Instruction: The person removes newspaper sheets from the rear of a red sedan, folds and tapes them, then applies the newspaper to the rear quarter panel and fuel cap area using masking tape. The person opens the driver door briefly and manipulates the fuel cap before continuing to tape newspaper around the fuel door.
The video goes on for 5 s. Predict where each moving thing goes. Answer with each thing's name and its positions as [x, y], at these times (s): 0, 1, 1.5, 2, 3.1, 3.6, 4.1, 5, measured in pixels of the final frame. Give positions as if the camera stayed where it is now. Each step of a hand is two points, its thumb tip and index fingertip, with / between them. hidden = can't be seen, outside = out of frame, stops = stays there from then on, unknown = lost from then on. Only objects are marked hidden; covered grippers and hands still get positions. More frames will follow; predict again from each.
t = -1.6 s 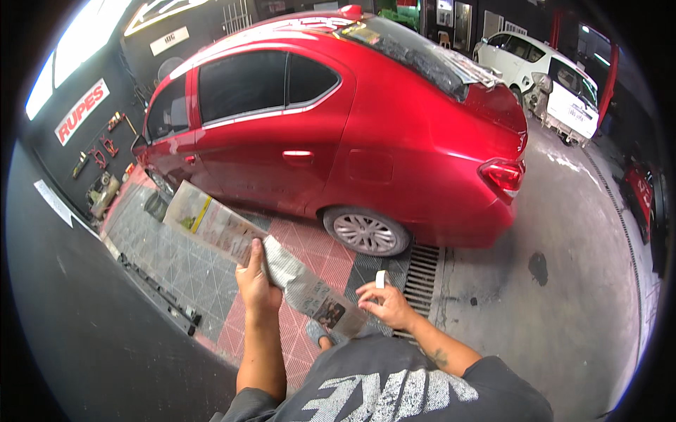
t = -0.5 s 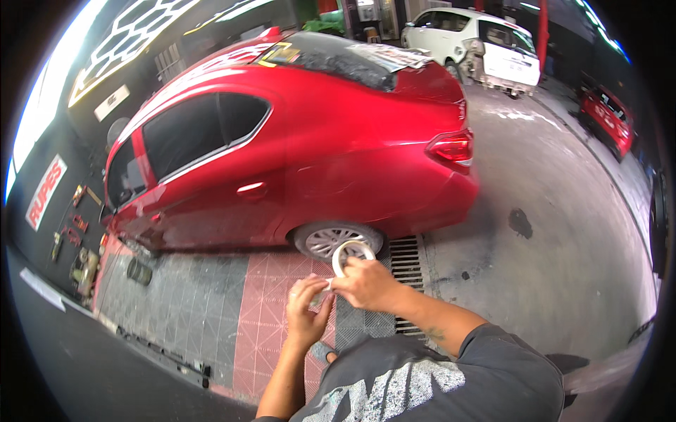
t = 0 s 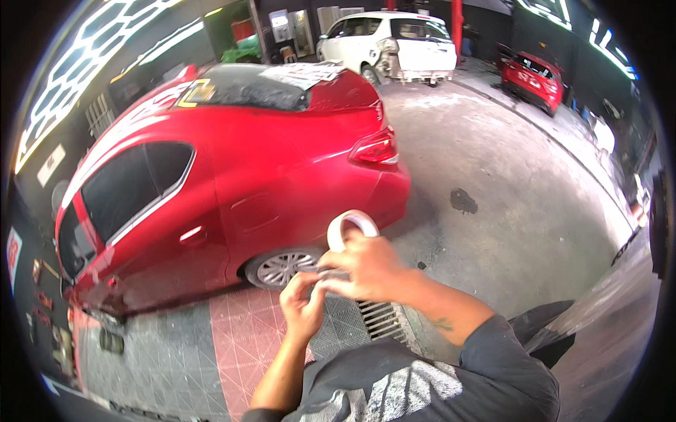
folded newspaper strip: [330, 276] [294, 322] [308, 307] [352, 275] [266, 342] [275, 319] [290, 301] [259, 322]
roll of masking tape: [352, 230] [271, 246] [443, 88] [472, 115] [257, 273] [311, 168] [412, 106] [260, 296]
left hand: [327, 282]/[326, 278] [292, 333]/[291, 329] [274, 335]/[272, 331] [242, 342]/[241, 340] [253, 339]/[254, 337] [251, 354]/[248, 351] [241, 362]/[239, 359] [257, 326]/[257, 324]
right hand: [332, 283]/[335, 267] [272, 284]/[274, 284] [446, 114]/[447, 115] [458, 140]/[462, 142] [258, 302]/[267, 302] [311, 189]/[325, 193] [408, 106]/[414, 110] [255, 324]/[258, 318]

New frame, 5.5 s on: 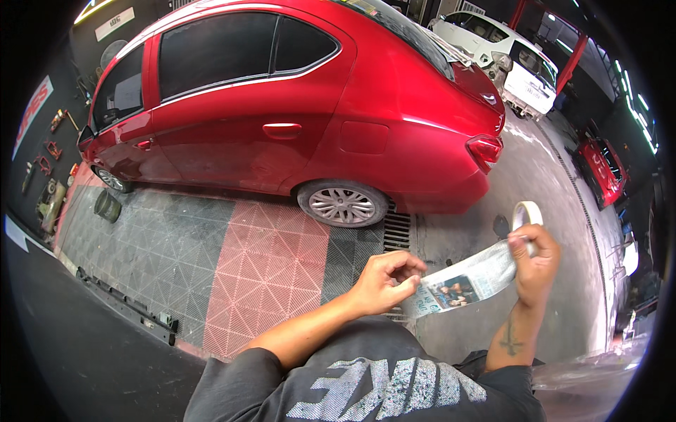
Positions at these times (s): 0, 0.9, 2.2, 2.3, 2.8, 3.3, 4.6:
folded newspaper strip: [461, 285] [475, 285] [433, 282] [434, 288] [453, 282] [457, 290] [484, 306]
roll of masking tape: [527, 219] [566, 229] [467, 239] [463, 243] [506, 232] [511, 242] [579, 267]
left hand: [419, 277]/[418, 275] [415, 279]/[414, 280] [426, 267]/[424, 262] [430, 268]/[428, 264] [423, 272]/[422, 270] [438, 276]/[436, 278] [405, 302]/[406, 303]
right hand: [504, 240]/[506, 243] [561, 239]/[560, 242] [437, 261]/[442, 259] [437, 262]/[440, 263] [492, 241]/[493, 247] [503, 249]/[503, 254] [586, 267]/[581, 269]

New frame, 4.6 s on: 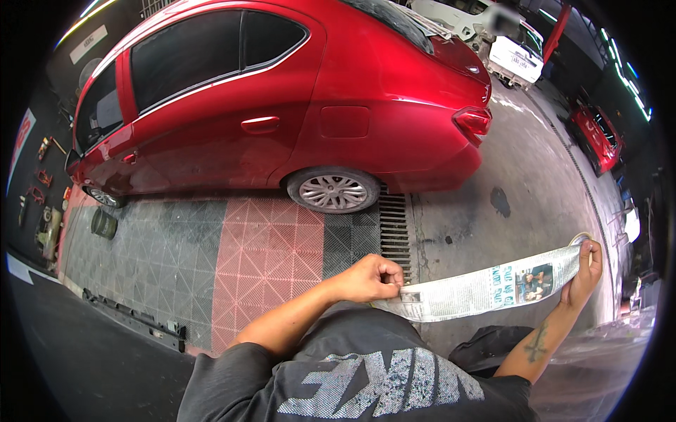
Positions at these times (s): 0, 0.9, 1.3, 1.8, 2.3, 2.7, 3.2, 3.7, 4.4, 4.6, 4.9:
folded newspaper strip: [481, 291] [430, 249] [430, 251] [422, 262] [359, 265] [288, 228] [228, 161] [161, 132] [128, 155] [123, 161] [126, 163]
roll of masking tape: [581, 243] [501, 216] [466, 219] [470, 215] [501, 172] [397, 99] [282, 70] [174, 106] [135, 139] [132, 146] [137, 145]
red driver's door: [106, 150] [106, 150] [106, 150] [106, 150] [106, 150] [106, 150] [106, 150] [106, 150] [122, 151] [122, 153] [112, 166]
left hand: [395, 292]/[397, 293] [380, 253]/[383, 238] [423, 254]/[424, 246] [396, 260]/[396, 254] [292, 280]/[290, 277] [241, 279]/[234, 274] [179, 259]/[176, 259] [124, 189]/[127, 188] [126, 165]/[137, 165] [125, 164]/[134, 163] [119, 178]/[125, 180]
right hand: [588, 242]/[584, 245] [486, 233]/[487, 233] [434, 247]/[439, 245] [442, 235]/[447, 237] [492, 186]/[494, 189] [396, 101]/[398, 105] [278, 77]/[281, 79] [170, 122]/[170, 121] [128, 151]/[130, 151] [124, 158]/[127, 157] [129, 158]/[131, 158]

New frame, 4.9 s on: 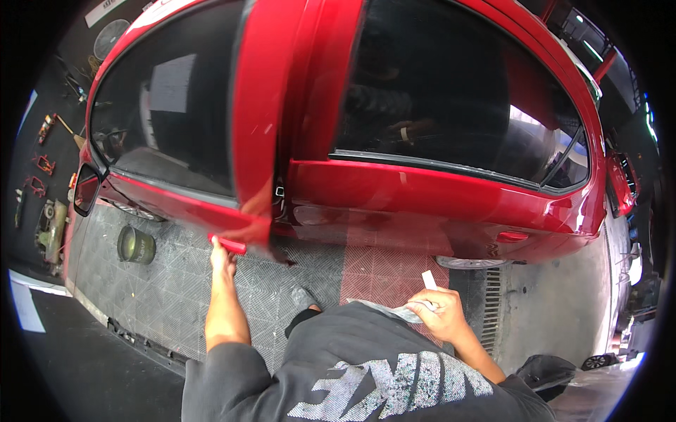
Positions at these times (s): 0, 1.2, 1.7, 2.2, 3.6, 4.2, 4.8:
folded newspaper strip: [393, 311] [336, 275] hidden hidden hidden [412, 314] hidden
red driver's door: [174, 200] [128, 308] [128, 308] [128, 308] [128, 308] [115, 281] [171, 245]
left hand: [210, 238]/[223, 240] [242, 312]/[245, 314] [223, 231]/[226, 234] [210, 195]/[200, 195] [264, 301]/[265, 302] [156, 400]/[155, 387] [198, 330]/[182, 307]
right hand: [409, 305]/[409, 302] [388, 288]/[391, 288] [341, 275]/[345, 280] [298, 259]/[302, 263] [387, 291]/[393, 293] [425, 337]/[428, 340] [422, 388]/[425, 390]

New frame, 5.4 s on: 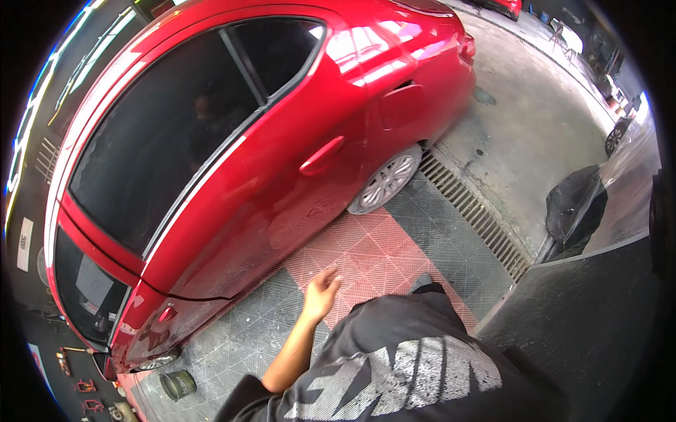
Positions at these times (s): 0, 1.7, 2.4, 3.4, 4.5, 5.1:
folded newspaper strip: hidden [506, 164] hidden [485, 142] hidden hidden
red fuel door flap: [401, 105] [411, 90] [398, 112] [407, 97] stops
left hand: [338, 277]/[334, 268] [426, 107]/[401, 92] [414, 124]/[394, 114] [435, 107]/[409, 104] [436, 87]/[411, 85] [435, 82]/[410, 83]
right hand: [458, 327]/[463, 329] [502, 156]/[507, 155] [519, 164]/[521, 165] [515, 146]/[518, 147] [516, 145]/[520, 145] unknown

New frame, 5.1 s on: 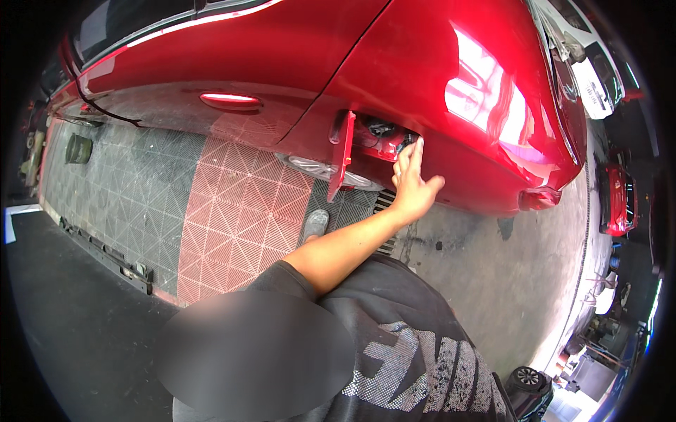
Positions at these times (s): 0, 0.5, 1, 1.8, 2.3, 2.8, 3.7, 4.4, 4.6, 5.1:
red fuel door flap: [341, 154] [341, 154] [341, 154] [341, 154] [341, 154] [341, 154] [341, 154] [365, 153] [361, 153] [351, 153]
left hand: [439, 180]/[417, 142] [370, 122]/[365, 112] [394, 140]/[385, 127] [435, 168]/[412, 135] [381, 136]/[349, 111] [366, 177]/[352, 162] [330, 206]/[322, 204] [372, 197]/[350, 166] [339, 174]/[342, 169] [328, 140]/[346, 149]

